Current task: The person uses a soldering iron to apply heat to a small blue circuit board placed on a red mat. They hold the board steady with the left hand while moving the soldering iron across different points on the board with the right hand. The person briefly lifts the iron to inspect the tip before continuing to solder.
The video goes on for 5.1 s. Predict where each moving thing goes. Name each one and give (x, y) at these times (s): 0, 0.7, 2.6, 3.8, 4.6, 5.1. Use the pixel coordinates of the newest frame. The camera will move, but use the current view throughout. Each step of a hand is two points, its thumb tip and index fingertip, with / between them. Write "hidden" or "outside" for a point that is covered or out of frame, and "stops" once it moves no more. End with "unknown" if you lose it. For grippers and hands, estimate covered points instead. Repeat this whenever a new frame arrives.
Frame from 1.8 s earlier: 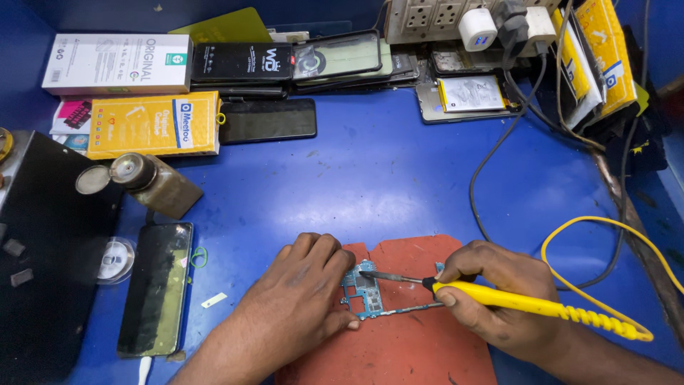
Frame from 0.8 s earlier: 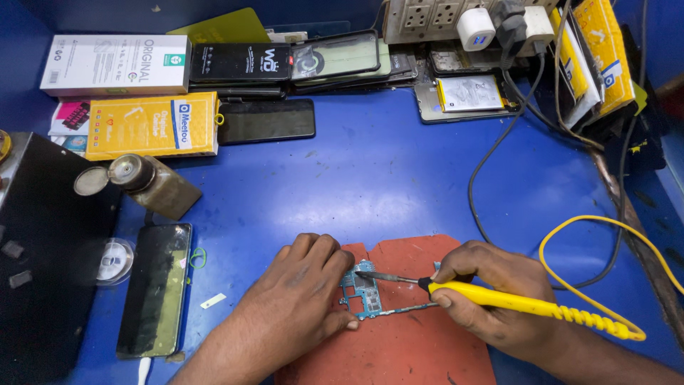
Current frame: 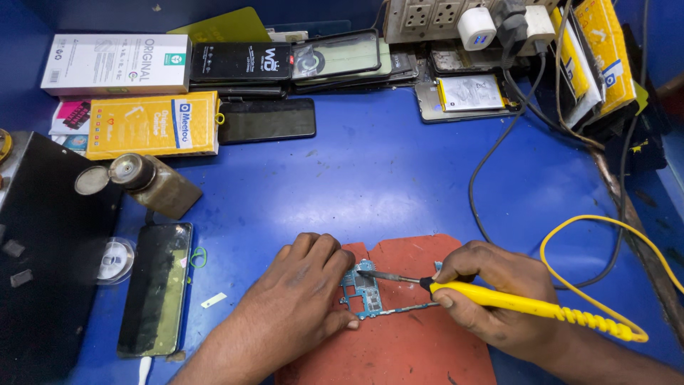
yellow soldering iron: (499, 299) (506, 303) (513, 309) (518, 309) stops
right hand: (439, 292)/(447, 279) (445, 292)/(452, 281) (451, 297)/(457, 291) (459, 295)/(467, 290) stops

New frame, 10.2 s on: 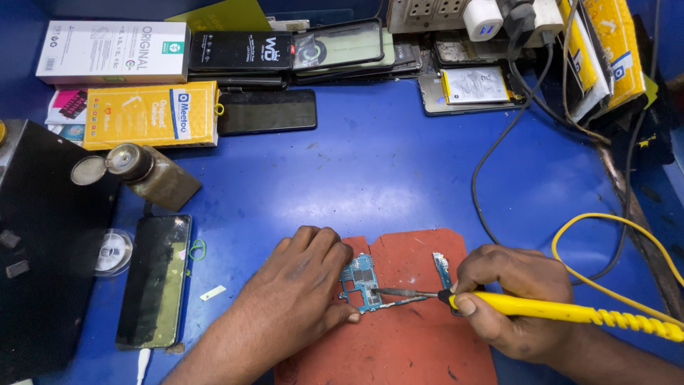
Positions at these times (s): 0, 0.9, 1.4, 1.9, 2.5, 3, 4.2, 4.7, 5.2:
yellow soldering iron: (522, 307) (517, 305) (522, 306) (521, 305) (517, 306) (519, 308) (533, 306) (590, 183) outside
right hand: (460, 293)/(469, 288) (457, 293)/(463, 286) (461, 293)/(470, 288) (461, 291)/(469, 287) (455, 296)/(463, 287) (459, 295)/(466, 289) (471, 293)/(479, 292) (534, 172)/(545, 154) (588, 1)/outside

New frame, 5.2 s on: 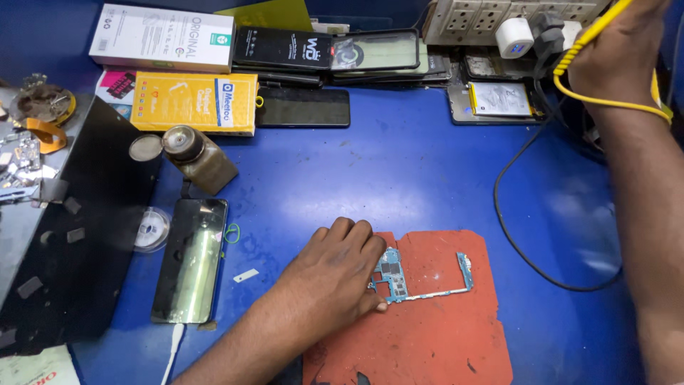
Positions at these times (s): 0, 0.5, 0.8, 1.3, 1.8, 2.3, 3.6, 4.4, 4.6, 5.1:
yellow soldering iron: (604, 21) (633, 22) (606, 177) (557, 262) (516, 277) (512, 279) (536, 296) (517, 294) (517, 294) (519, 280)
left hand: (383, 312)/(375, 253) (384, 315)/(375, 257) (382, 312)/(375, 255) (373, 313)/(371, 256) (369, 313)/(368, 254) (367, 314)/(368, 253) (366, 313)/(367, 253) (368, 313)/(368, 254) (371, 310)/(373, 254) (371, 305)/(382, 254)
right hand: (604, 32)/outside (609, 25)/outside (573, 168)/(581, 140) (512, 246)/(513, 226) (473, 271)/(480, 237) (467, 270)/(470, 233) (489, 293)/(485, 275) (473, 294)/(474, 275) (474, 292)/(476, 276) (478, 284)/(479, 265)

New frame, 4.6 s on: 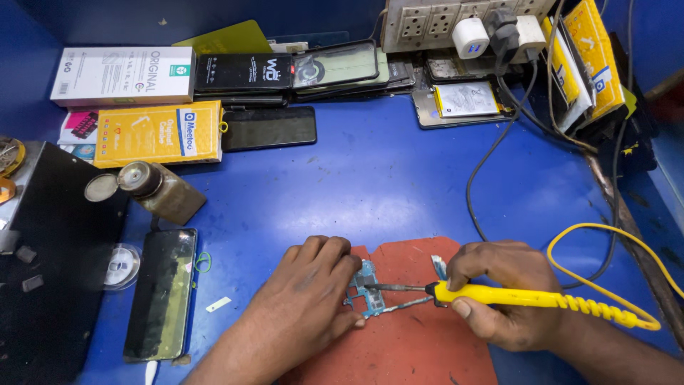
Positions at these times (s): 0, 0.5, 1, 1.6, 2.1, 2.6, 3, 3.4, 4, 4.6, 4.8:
yellow soldering iron: (501, 297) (502, 283) (515, 285) (515, 293) (516, 290) (523, 295) (520, 298) (515, 296) (508, 298) stops
right hand: (458, 299)/(459, 281) (461, 291)/(460, 270) (478, 286)/(479, 270) (470, 294)/(471, 282) (471, 292)/(475, 275) (480, 294)/(485, 284) (476, 296)/(482, 285) (468, 297)/(475, 285) (461, 296)/(466, 285) stops

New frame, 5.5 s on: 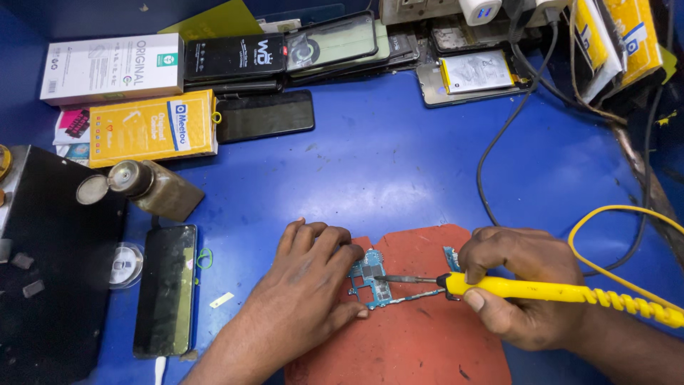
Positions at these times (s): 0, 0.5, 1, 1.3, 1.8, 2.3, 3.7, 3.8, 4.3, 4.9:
right hand: (468, 288)/(474, 274) (468, 289)/(476, 274) (465, 290)/(471, 274) (463, 293)/(467, 275) (461, 297)/(467, 279) (466, 293)/(473, 278) (481, 286)/(489, 271) stops

